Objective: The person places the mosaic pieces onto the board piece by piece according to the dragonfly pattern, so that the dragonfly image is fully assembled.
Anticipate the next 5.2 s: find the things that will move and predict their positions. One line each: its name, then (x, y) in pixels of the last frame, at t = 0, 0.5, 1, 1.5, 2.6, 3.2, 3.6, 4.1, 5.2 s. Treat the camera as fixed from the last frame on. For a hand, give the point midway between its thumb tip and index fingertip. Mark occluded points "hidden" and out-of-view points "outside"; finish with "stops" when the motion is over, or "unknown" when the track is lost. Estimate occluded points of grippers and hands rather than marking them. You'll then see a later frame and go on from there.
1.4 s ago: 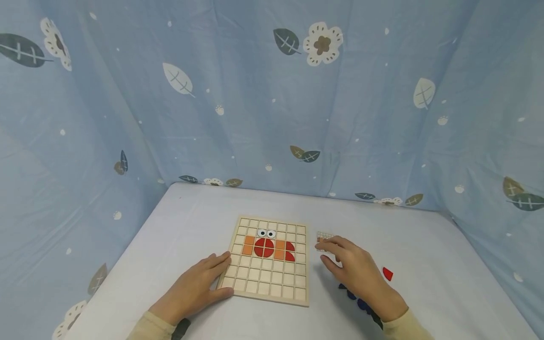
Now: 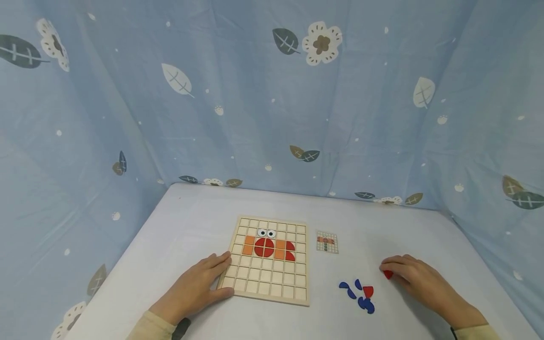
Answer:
red quarter-circle mosaic piece: (388, 274) (385, 273) (376, 269) (343, 261) (268, 236) (245, 236) (240, 235) (241, 239) (238, 240)
right hand: (389, 279) (386, 283) (378, 278) (343, 268) (267, 241) (241, 242) (236, 241) stops

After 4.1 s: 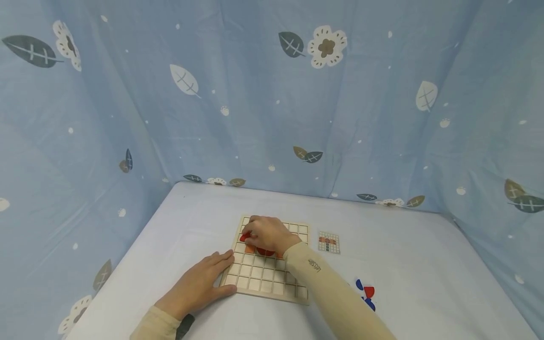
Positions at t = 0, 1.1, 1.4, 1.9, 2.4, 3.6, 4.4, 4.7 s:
right hand: (241, 242) (238, 241) (237, 239) (236, 237) (259, 240) (372, 291) (370, 307) (371, 302)

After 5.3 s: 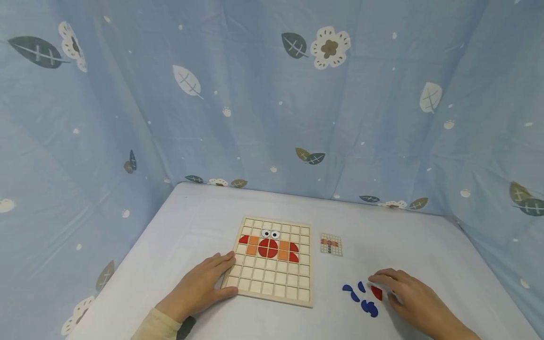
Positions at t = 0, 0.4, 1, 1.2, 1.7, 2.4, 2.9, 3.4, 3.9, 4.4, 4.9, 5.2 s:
red quarter-circle mosaic piece: (377, 293) (378, 296) (375, 293) (375, 294) (375, 293) (348, 269) (316, 260) (285, 255) (259, 244) (246, 242) (242, 246) (240, 249)
right hand: (378, 297) (377, 304) (376, 306) (376, 306) (376, 304) (347, 275) (315, 265) (283, 260) (257, 250) (244, 246) (237, 251) (237, 253)

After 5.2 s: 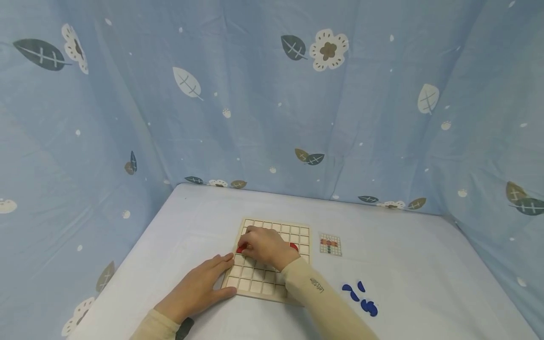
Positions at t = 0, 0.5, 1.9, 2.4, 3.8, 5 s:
right hand: (237, 254) (237, 255) (275, 241) (332, 260) (361, 295) (360, 290)

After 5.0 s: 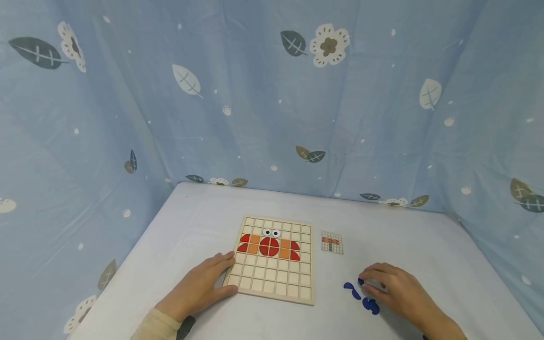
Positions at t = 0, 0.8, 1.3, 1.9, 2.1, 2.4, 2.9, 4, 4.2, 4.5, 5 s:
blue semicircle mosaic piece: (360, 281) (319, 260) (288, 253) (264, 258) stops
right hand: (362, 288) (320, 267) (287, 258) (261, 265) (259, 266) (259, 267) (259, 267) (260, 267) (264, 265) (281, 261) (327, 270)

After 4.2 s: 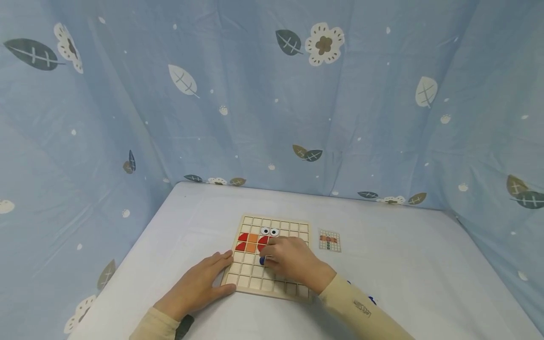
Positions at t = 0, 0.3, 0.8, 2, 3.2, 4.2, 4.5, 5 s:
blue semicircle mosaic piece: hidden hidden hidden (341, 282) (340, 284) (312, 266) (303, 265) (291, 262)
right hand: (261, 263) (278, 259) (325, 267) (344, 290) (339, 293) (309, 273) (299, 271) (287, 267)

